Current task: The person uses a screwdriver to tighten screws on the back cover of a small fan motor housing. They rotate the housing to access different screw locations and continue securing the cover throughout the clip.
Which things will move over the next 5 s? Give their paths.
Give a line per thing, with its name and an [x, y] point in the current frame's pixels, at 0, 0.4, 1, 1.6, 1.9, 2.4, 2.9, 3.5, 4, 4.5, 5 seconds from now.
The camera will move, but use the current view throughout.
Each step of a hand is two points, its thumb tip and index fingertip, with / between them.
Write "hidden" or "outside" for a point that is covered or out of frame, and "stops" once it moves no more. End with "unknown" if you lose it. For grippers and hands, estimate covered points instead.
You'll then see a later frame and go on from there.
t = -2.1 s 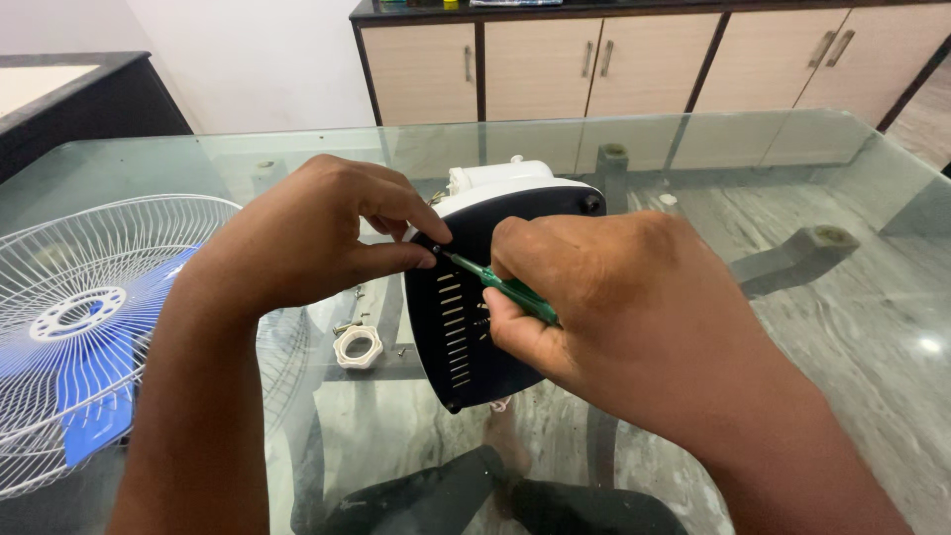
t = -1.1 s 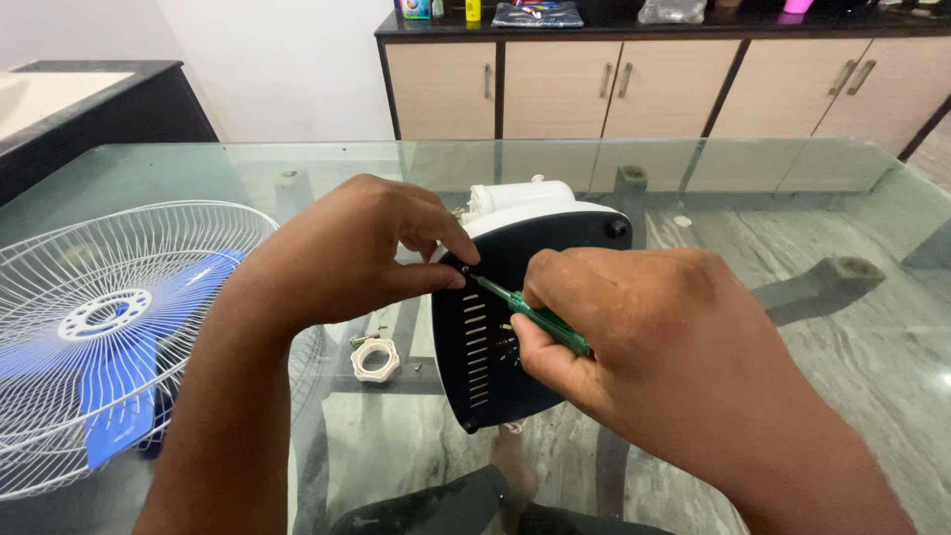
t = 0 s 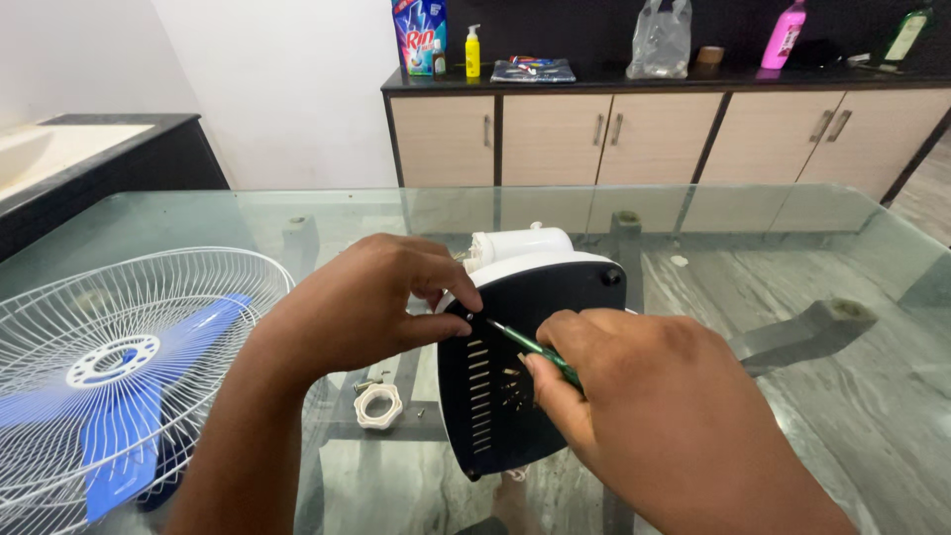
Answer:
green screwdriver: [532, 348] [528, 347] [510, 328] [528, 338] [535, 338] [526, 335] [520, 336] [526, 345] [520, 330] [533, 336] [524, 342]
left hand: [465, 331]/[480, 306] [470, 331]/[477, 304] [471, 329]/[475, 299] [471, 332]/[493, 298] [468, 326]/[497, 300] [469, 325]/[489, 301] [468, 326]/[490, 302] [470, 331]/[490, 302] [467, 328]/[484, 302] [473, 333]/[482, 301] [460, 339]/[501, 307]
right hand: [536, 373]/[565, 359] [527, 369]/[552, 359] [522, 353]/[549, 351] [530, 360]/[548, 347] [533, 355]/[549, 340] [522, 357]/[542, 336] [519, 365]/[533, 341] [515, 358]/[540, 333] [525, 355]/[534, 335] [513, 346]/[562, 355] [511, 358]/[542, 338]

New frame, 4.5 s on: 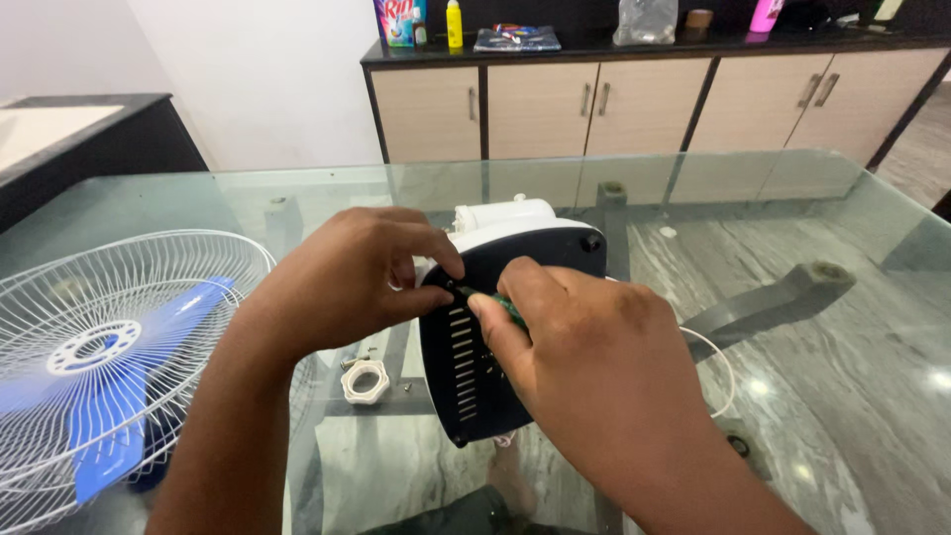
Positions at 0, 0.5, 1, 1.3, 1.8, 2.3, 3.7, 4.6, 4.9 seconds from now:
green screwdriver: [502, 303] [494, 310] [503, 309] [518, 301] [521, 297] [523, 297] [502, 303] [510, 294] [517, 293]
left hand: [445, 304]/[454, 271] [431, 310]/[473, 276] [431, 290]/[459, 284] [445, 295]/[466, 273] [443, 294]/[455, 271] [445, 298]/[453, 269] [441, 293]/[448, 266] [452, 288]/[458, 260] [453, 285]/[464, 260]
right hand: [482, 314]/[531, 320] [481, 326]/[512, 305] [486, 313]/[531, 320] [498, 311]/[533, 308] [497, 297]/[541, 304] [497, 304]/[544, 318] [496, 323]/[530, 310] [501, 308]/[544, 306] [506, 316]/[547, 302]

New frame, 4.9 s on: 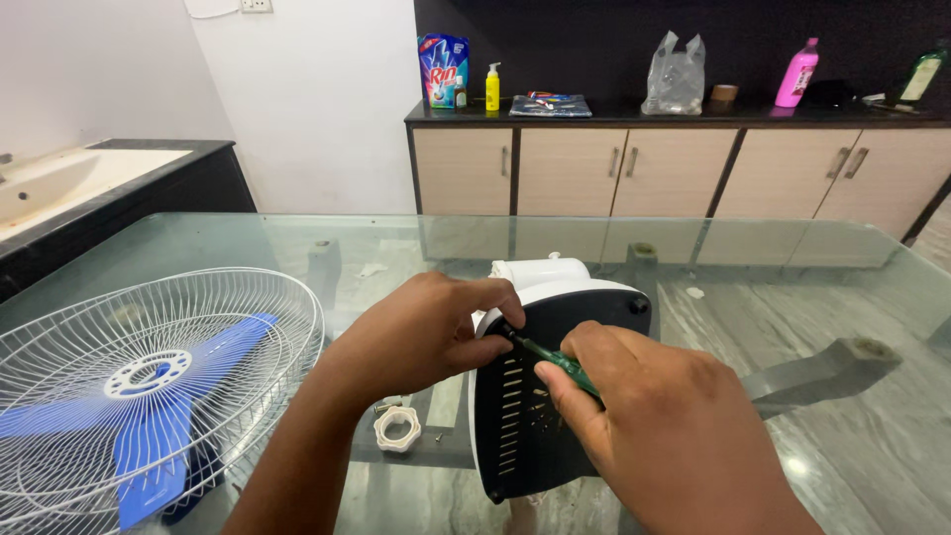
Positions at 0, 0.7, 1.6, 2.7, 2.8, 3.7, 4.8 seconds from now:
right hand: [551, 382]/[590, 371] [563, 370]/[597, 371] [557, 383]/[571, 363] [551, 376]/[562, 350] [538, 364]/[560, 349] [541, 357]/[577, 350] [545, 354]/[573, 350]

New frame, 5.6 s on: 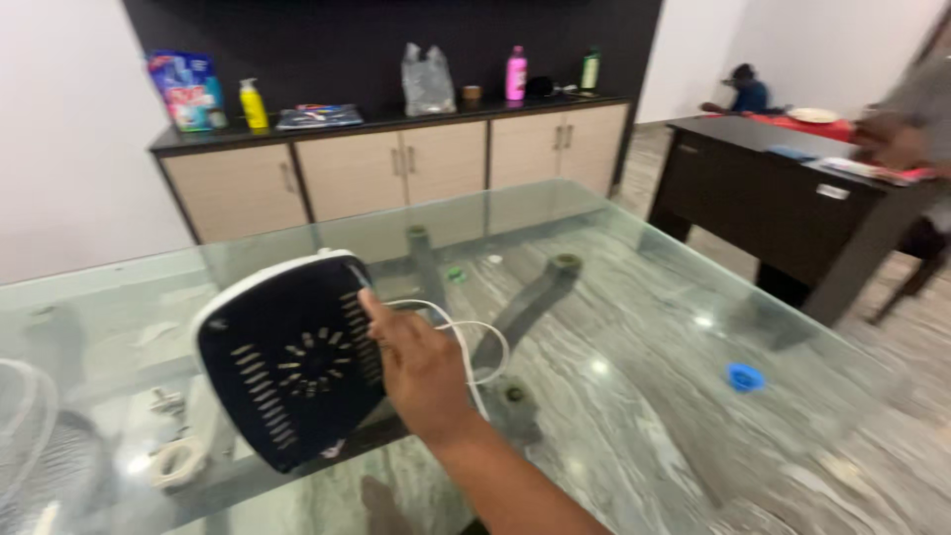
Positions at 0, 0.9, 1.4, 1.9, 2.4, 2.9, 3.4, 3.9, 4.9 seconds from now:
green screwdriver: hidden [446, 302] [459, 296] [446, 347] [405, 349] [425, 317] [335, 271] [395, 216] [371, 176]
white fan housing with black vented cover: [297, 357] [297, 357] [297, 357] [297, 357] [339, 318] [372, 299] [400, 257] [333, 314] [338, 274]
right hand: [381, 330]/[367, 285] [436, 330]/[434, 300] [435, 331]/[445, 298] [413, 339]/[434, 318] [381, 343]/[383, 316] [410, 339]/[412, 316] [323, 290]/[341, 276] [345, 249]/[366, 219] [356, 185]/[367, 146]

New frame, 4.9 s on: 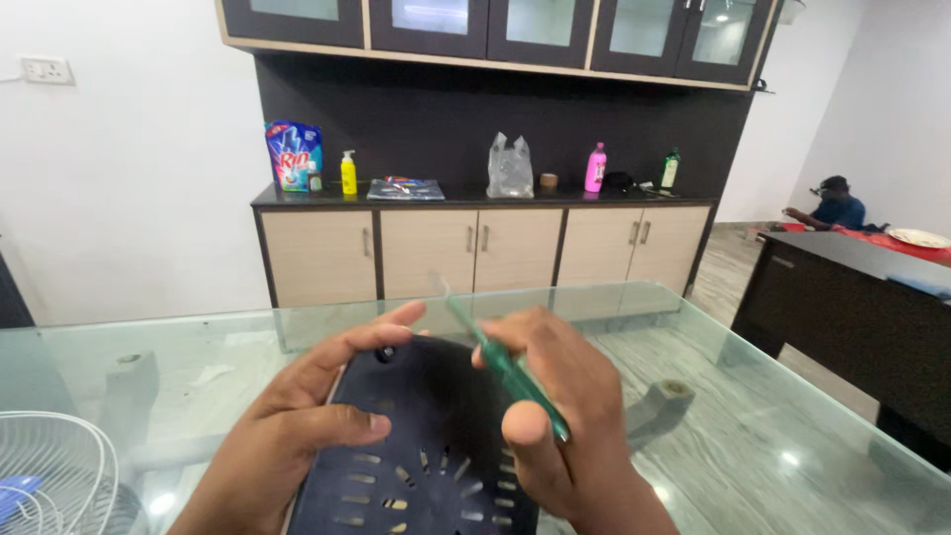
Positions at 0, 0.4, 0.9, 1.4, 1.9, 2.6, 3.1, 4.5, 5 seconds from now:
green screwdriver: [502, 363] [491, 408] [491, 390] [500, 394] [489, 394] [488, 401] [492, 385] [494, 389] [490, 407]
white fan housing with black vented cover: [421, 449] [436, 462] [430, 476] [433, 473] [433, 471] [427, 475] [443, 475] [439, 473] [430, 479]
left hand: [374, 436]/[402, 329] [395, 451]/[437, 344] [389, 456]/[437, 358] [385, 453]/[433, 362] [388, 455]/[435, 368] [390, 453]/[435, 347] [394, 459]/[441, 344] [390, 470]/[440, 353] [389, 471]/[438, 354]
right hand: [500, 388]/[487, 314] [473, 423]/[472, 397] [483, 415]/[482, 392] [484, 410]/[487, 388] [476, 411]/[480, 387] [477, 425]/[495, 402] [502, 413]/[512, 379] [500, 401]/[505, 405] [477, 427]/[488, 404]

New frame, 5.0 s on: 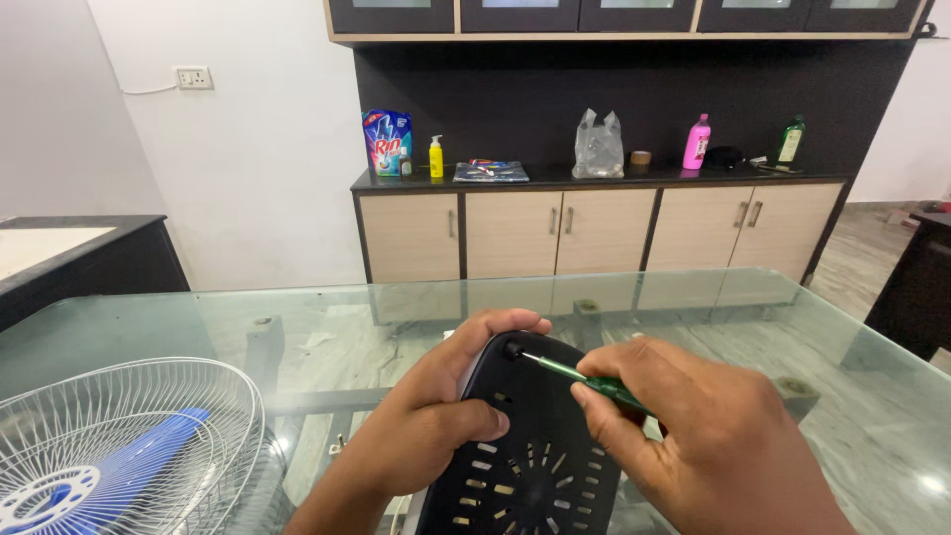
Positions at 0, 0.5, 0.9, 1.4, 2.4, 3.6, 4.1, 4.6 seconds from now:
green screwdriver: [591, 382] [600, 385] [605, 391] [597, 387] [561, 372] [568, 387] [585, 381] [656, 311]
white fan housing with black vented cover: [529, 446] [535, 447] [530, 447] [528, 449] [529, 453] [539, 470] [543, 463] [541, 446]
left hand: [492, 433]/[538, 326] [494, 437]/[539, 323] [495, 437]/[537, 324] [497, 433]/[539, 327] [489, 431]/[533, 330] [520, 407]/[549, 358] [525, 391]/[544, 367] [496, 376]/[508, 349]
right hand: [578, 401]/[589, 379] [581, 388]/[586, 380] [591, 404]/[615, 384] [589, 410]/[597, 384] [584, 409]/[575, 378] [591, 394]/[594, 376] [573, 404]/[574, 367] [646, 329]/[651, 292]

